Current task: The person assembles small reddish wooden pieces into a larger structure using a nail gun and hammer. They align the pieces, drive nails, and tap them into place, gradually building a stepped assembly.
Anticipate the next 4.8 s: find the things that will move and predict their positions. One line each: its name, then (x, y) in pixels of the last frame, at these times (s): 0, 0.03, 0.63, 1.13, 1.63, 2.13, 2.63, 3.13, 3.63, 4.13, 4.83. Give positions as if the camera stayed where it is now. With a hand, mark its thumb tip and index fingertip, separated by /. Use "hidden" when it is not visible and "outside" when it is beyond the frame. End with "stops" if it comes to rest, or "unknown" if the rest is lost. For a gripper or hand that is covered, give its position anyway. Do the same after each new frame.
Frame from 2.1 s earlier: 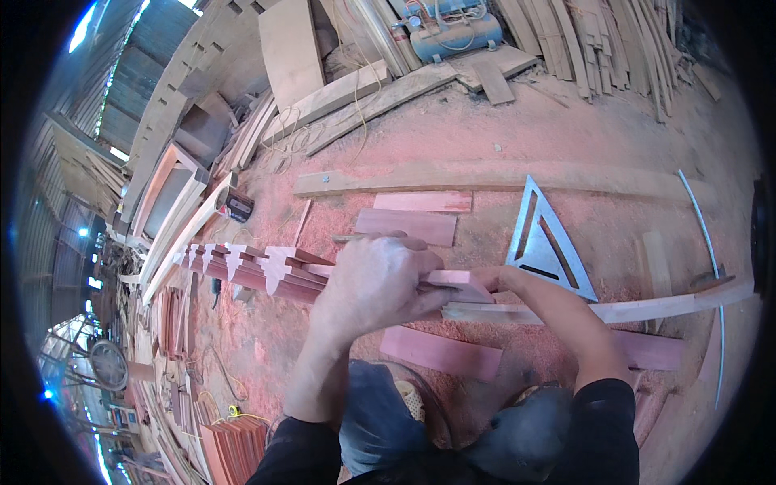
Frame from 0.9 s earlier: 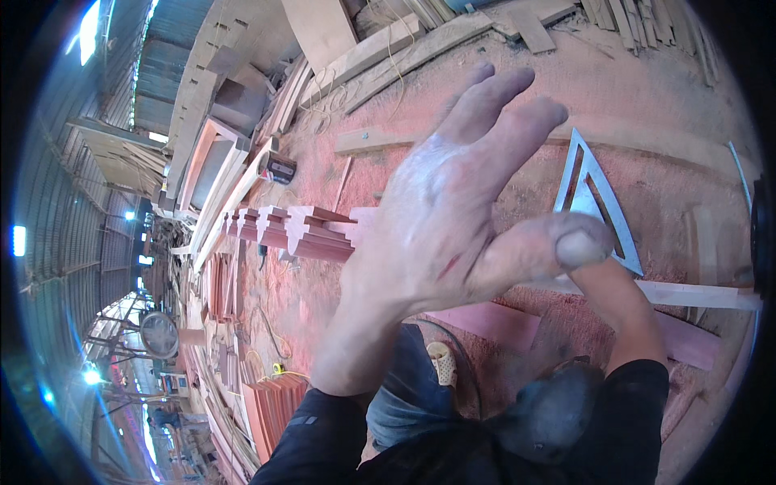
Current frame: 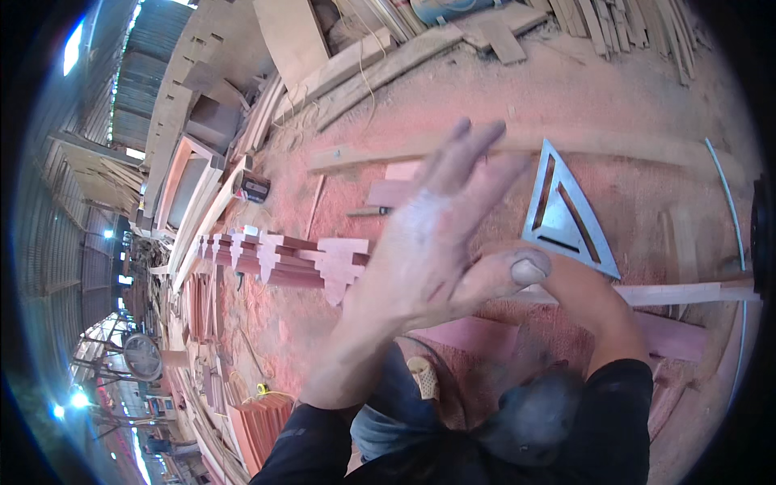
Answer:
stepped reddish wooden assembly: (339, 267) (338, 263) (340, 263) (343, 264) (349, 271) (314, 269) (278, 252) (315, 276) (331, 281) (350, 284) (336, 285)
left hand: (544, 275)/(514, 156) (545, 269)/(513, 154) (536, 255)/(500, 160) (541, 250)/(508, 170) (550, 254)/(512, 177) (508, 306)/(477, 222) (402, 231)/(397, 229) (409, 262)/(396, 253) (413, 277)/(402, 251) (401, 283)/(395, 263) (411, 269)/(402, 251)
right hand: (483, 278)/(481, 280) (483, 277)/(480, 280) (479, 277)/(476, 279) (477, 277)/(474, 281) (474, 276)/(471, 280) (471, 274)/(469, 278) (533, 192)/(520, 202) (473, 259)/(484, 269) (471, 258)/(486, 270) (476, 263)/(489, 276) (475, 268)/(486, 273)

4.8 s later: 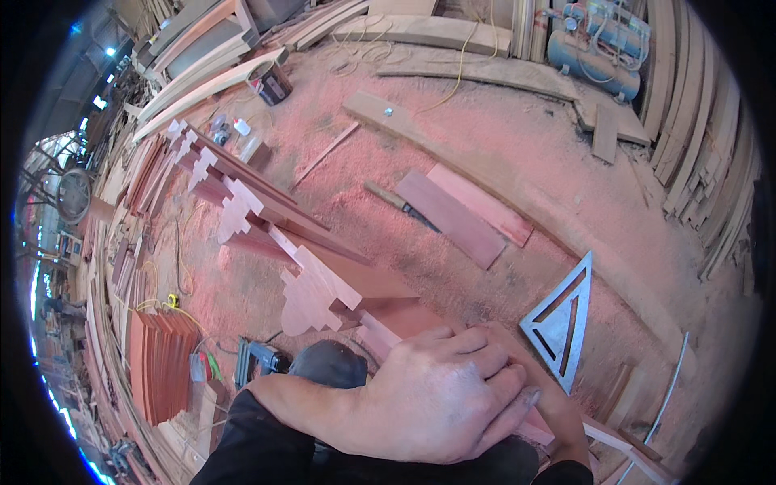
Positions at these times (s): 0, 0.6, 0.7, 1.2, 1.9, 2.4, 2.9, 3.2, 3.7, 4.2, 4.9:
stepped reddish wooden assembly: (333, 289) (377, 304) (383, 304) (320, 253) (311, 254) (312, 257) (365, 319) (370, 322) (369, 330) (396, 315) (353, 318)
left hand: (516, 405)/(515, 381) (453, 430)/(476, 411) (453, 429)/(471, 407) (456, 406)/(476, 386) (447, 395)/(483, 381) (448, 392)/(483, 380) (386, 464)/(408, 466) (374, 476)/(388, 481) outside (417, 458)/(446, 450) (472, 423)/(482, 406)
right hand: (466, 328)/(467, 332) (450, 319)/(449, 322) (451, 320)/(447, 320) (445, 317)/(442, 316) (450, 317)/(447, 316) (448, 320)/(447, 319) (471, 318)/(449, 342) (473, 319)/(442, 344) (517, 323)/(484, 325) (558, 353)/(505, 335) (562, 346)/(515, 332)

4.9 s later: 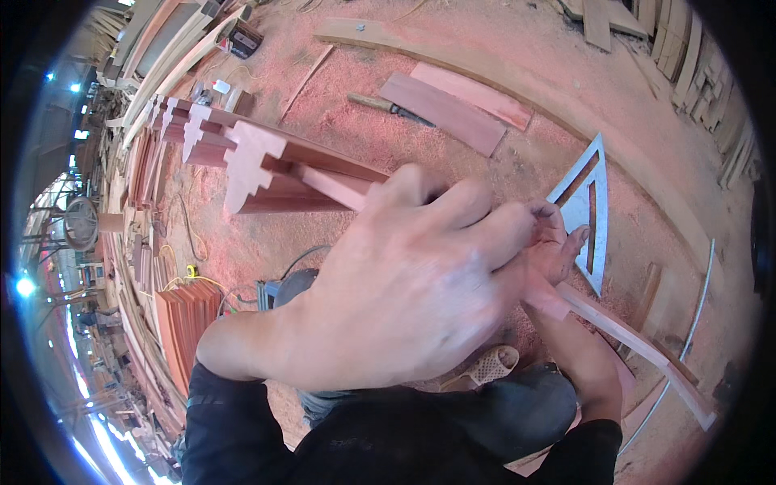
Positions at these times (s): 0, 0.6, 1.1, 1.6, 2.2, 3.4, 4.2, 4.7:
stepped reddish wooden assembly: (309, 179) (354, 147) (350, 143) (331, 171) (334, 225) (257, 180) (362, 127) (310, 177)
dark heavy hammer: hidden hidden hidden hidden hidden (229, 351) (304, 334) (320, 330)
left hand: (480, 305)/(487, 278) (531, 251)/(518, 222) (551, 263)/(521, 216) (489, 284)/(501, 264) (414, 401)/(443, 381) (487, 373)/(493, 340) (287, 269)/(284, 254) (327, 336)/(306, 322)
right hand: (584, 228)/(529, 214) (627, 215)/(571, 185) (617, 198)/(562, 184) (577, 251)/(569, 258) (482, 230)/(475, 228) (507, 347)/(507, 288) (546, 227)/(549, 214) (501, 307)/(548, 229)

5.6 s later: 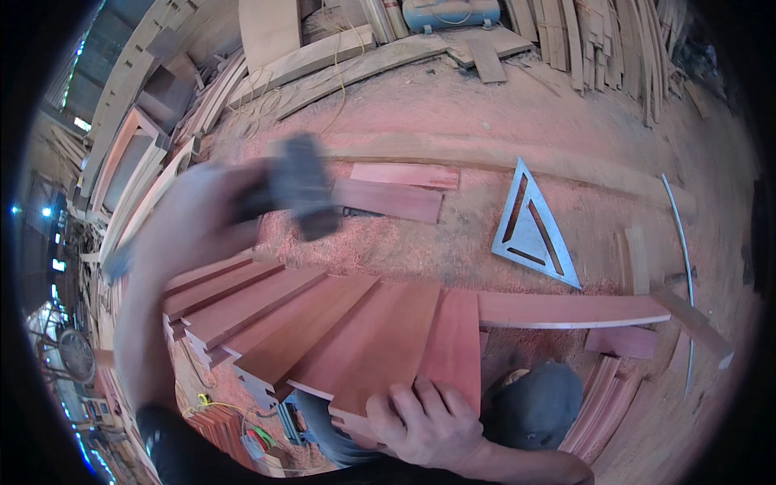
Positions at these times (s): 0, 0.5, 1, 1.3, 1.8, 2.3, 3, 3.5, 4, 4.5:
stepped reddish wooden assembly: (333, 330) (382, 310) (376, 310) (374, 306) (375, 303) (357, 309) (284, 313) (311, 278) (294, 260) (284, 275)
dark heavy hammer: (261, 198) (421, 217) (428, 214) (427, 216) (418, 216) (394, 198) (266, 412) hidden hidden hidden
left hand: (248, 230)/(260, 187) (432, 253)/(439, 249) (433, 254)/(446, 250) (434, 255)/(447, 253) (429, 256)/(442, 252) (413, 238)/(421, 235) (261, 392)/(256, 384) (314, 364)/(309, 355) (455, 296)/(444, 267) (454, 305)/(455, 272)
right hand: (366, 415)/(383, 397) (375, 416)/(373, 400) (377, 428)/(369, 407) (375, 425)/(372, 405) (376, 427)/(372, 407) (379, 412)/(379, 395) (378, 327)/(420, 296) (436, 188)/(426, 230) (424, 234)/(409, 264) (418, 256)/(410, 289)

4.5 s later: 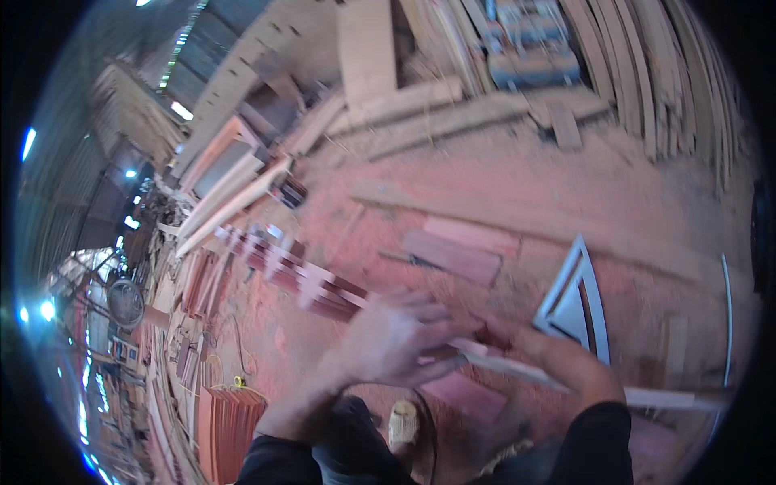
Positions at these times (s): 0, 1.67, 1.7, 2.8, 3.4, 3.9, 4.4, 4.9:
stepped reddish wooden assembly: (339, 301) (352, 304) (352, 302) (342, 342) (375, 344) (396, 345) (397, 343) (366, 340)
dark heavy hammer: hidden (338, 446) (338, 446) (216, 283) (441, 277) (472, 276) (471, 276) (367, 229)
left hand: (454, 359)/(461, 333) (345, 370)/(339, 352) (350, 391)/(344, 378) (234, 302)/(225, 280) (465, 307)/(472, 298) (478, 320)/(489, 314) (476, 322)/(487, 316) (391, 245)/(405, 235)
right hand: (465, 312)/(453, 340) (441, 369)/(449, 310) (441, 365)/(450, 307) (419, 427)/(431, 402) (393, 441)/(408, 409) (391, 440)/(397, 413) (395, 442)/(397, 417) (400, 421)/(417, 387)

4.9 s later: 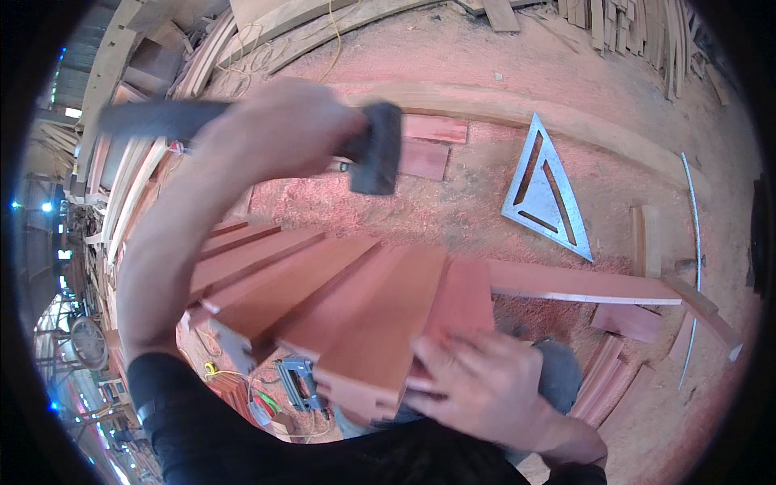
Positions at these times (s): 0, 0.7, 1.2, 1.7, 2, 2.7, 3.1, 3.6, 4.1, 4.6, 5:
stepped reddish wooden assembly: (327, 297) (290, 262) (233, 274) (289, 217) (289, 205) (284, 201) (287, 255) (295, 230) (312, 247) (320, 241) (334, 215)
dark heavy hammer: (285, 136) (328, 382) hidden hidden hidden hidden hidden hidden hidden hidden hidden
left hand: (320, 154)/(336, 138) (334, 377)/(321, 370) (380, 315)/(356, 258) (485, 257)/(466, 213) (490, 227)/(475, 183) (501, 189)/(473, 153) (480, 341)/(471, 299) (437, 389)/(444, 298) (252, 326)/(271, 258) (260, 356)/(279, 268) (215, 377)/(228, 303)
right hand: (411, 388)/(418, 342) (428, 301)/(442, 244) (526, 250)/(475, 162) (476, 266)/(483, 244) (475, 264)/(487, 251) (476, 264)/(489, 246) (473, 272)/(476, 249) (471, 267)/(474, 247) (466, 275)/(478, 257) (472, 270)/(477, 254) (477, 269)/(472, 244)

